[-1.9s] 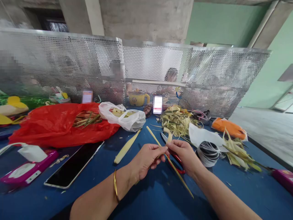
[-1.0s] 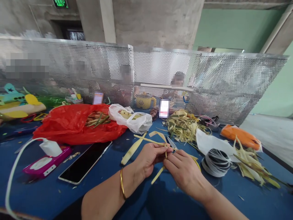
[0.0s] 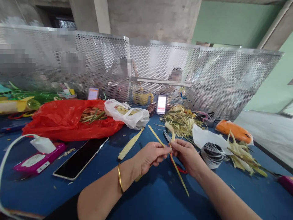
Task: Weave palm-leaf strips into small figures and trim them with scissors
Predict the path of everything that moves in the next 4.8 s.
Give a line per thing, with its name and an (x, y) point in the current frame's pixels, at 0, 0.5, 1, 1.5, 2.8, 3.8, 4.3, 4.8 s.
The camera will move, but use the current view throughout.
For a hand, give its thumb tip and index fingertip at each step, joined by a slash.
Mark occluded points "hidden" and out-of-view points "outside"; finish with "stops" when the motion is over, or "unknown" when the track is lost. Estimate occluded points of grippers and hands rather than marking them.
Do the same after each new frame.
woven palm-leaf strips: (170, 150) (167, 146) (166, 144) (171, 154) (171, 156) (163, 140) (162, 141) (159, 139)
left hand: (175, 148)/(171, 154) (172, 143)/(167, 150) (167, 139)/(169, 145) (175, 156)/(175, 162) (177, 154)/(176, 163) (166, 135)/(167, 137) (168, 138)/(166, 140) (164, 135)/(164, 138)
right hand: (170, 142)/(172, 149) (171, 140)/(170, 151) (168, 142)/(171, 156) (169, 144)/(173, 152) (173, 142)/(172, 146) (158, 153)/(156, 157) (161, 153)/(164, 164) (165, 147)/(167, 148)

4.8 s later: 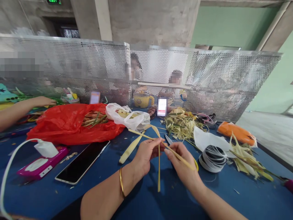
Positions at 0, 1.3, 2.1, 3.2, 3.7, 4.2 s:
woven palm-leaf strips: (160, 142) (161, 141) (169, 139) (163, 148) (173, 163) (158, 148)
left hand: (164, 138)/(165, 141) (159, 137)/(164, 138) (160, 132)/(166, 133) (166, 146)/(165, 147) (179, 164)/(175, 176) (160, 139)/(166, 145)
right hand: (166, 150)/(168, 151) (168, 144)/(166, 149) (181, 138)/(180, 142) (167, 158)/(165, 164) (171, 145)/(175, 154) (165, 161)/(163, 165)

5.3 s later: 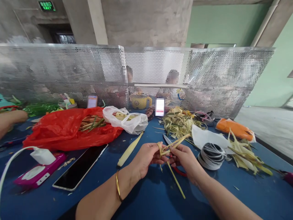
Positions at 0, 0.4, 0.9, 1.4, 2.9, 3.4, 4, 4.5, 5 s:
woven palm-leaf strips: (163, 151) (165, 149) (156, 141) (166, 148) (161, 145) (162, 147) (166, 151) (174, 168) (172, 162)
left hand: (164, 142)/(168, 149) (163, 145)/(168, 147) (160, 142)/(158, 139) (168, 150)/(170, 151) (165, 146)/(163, 146) (166, 148)/(165, 148) (168, 154)/(169, 158) (176, 170)/(176, 173) (179, 168)/(174, 171)
right hand: (166, 147)/(166, 151) (168, 146)/(168, 149) (166, 151)/(162, 150) (172, 144)/(175, 152) (168, 150)/(174, 160) (174, 155)/(176, 162) (168, 151)/(173, 160) (173, 141)/(177, 150) (174, 139)/(176, 145)

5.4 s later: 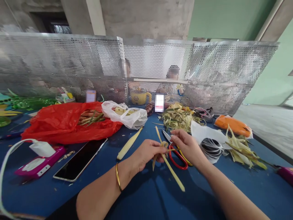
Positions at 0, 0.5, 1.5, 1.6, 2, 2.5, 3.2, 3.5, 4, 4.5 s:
woven palm-leaf strips: (164, 149) (160, 146) (160, 144) (160, 144) (160, 140) (163, 144) (167, 157) (168, 157) (160, 142) (161, 145)
left hand: (170, 149)/(168, 153) (169, 147)/(165, 151) (166, 142)/(164, 144) (165, 141)/(164, 143) (162, 134)/(162, 141) (166, 140)/(164, 145) (173, 160)/(171, 162) (176, 159)/(172, 167) (162, 136)/(164, 143) (168, 141)/(165, 145)
right hand: (170, 136)/(170, 136) (170, 142)/(166, 142) (153, 175)/(154, 180) (152, 175)/(152, 178) (167, 143)/(170, 149) (167, 148)/(168, 152) (166, 146)/(168, 151) (165, 145)/(172, 150) (172, 147)/(166, 144) (159, 161)/(159, 170)

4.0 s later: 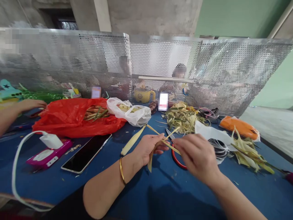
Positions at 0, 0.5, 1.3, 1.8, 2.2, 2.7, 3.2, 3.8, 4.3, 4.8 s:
woven palm-leaf strips: (164, 141) (166, 144) (168, 146) (165, 142) (163, 142) (169, 148) (166, 142) (167, 146) (164, 139) (164, 138)
left hand: (166, 134)/(168, 141) (173, 140)/(169, 143) (175, 141)/(173, 148) (170, 142)/(167, 144) (170, 142)/(166, 143) (174, 143)/(169, 150) (170, 140)/(169, 143) (173, 145)/(168, 144) (166, 134)/(166, 139) (166, 136)/(165, 138)
right hand: (177, 146)/(171, 142) (163, 159)/(163, 168) (173, 138)/(173, 143) (168, 146)/(174, 155) (173, 149)/(181, 158) (173, 138)/(174, 144) (173, 143)/(172, 143) (161, 162)/(163, 168) (170, 142)/(171, 140) (176, 140)/(173, 145)

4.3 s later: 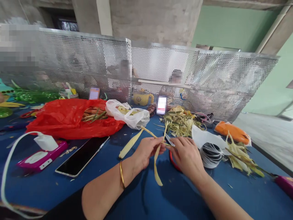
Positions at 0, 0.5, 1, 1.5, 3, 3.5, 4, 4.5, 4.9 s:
woven palm-leaf strips: (163, 142) (162, 141) (169, 155) (167, 153) (170, 140) (169, 146) (172, 164) (160, 146) (158, 143)
left hand: (165, 137)/(165, 142) (165, 139)/(164, 141) (177, 155)/(173, 158) (169, 156)/(171, 163) (142, 133)/(145, 127) (172, 147)/(172, 149) (182, 170)/(179, 182) (161, 139)/(166, 145) (157, 136)/(163, 138)
right hand: (169, 145)/(170, 144) (175, 144)/(171, 148) (169, 143)/(172, 151) (166, 148)/(165, 148) (183, 139)/(176, 142) (174, 143)/(173, 145) (167, 148)/(168, 152) (169, 155)/(166, 157) (167, 156)/(164, 159)

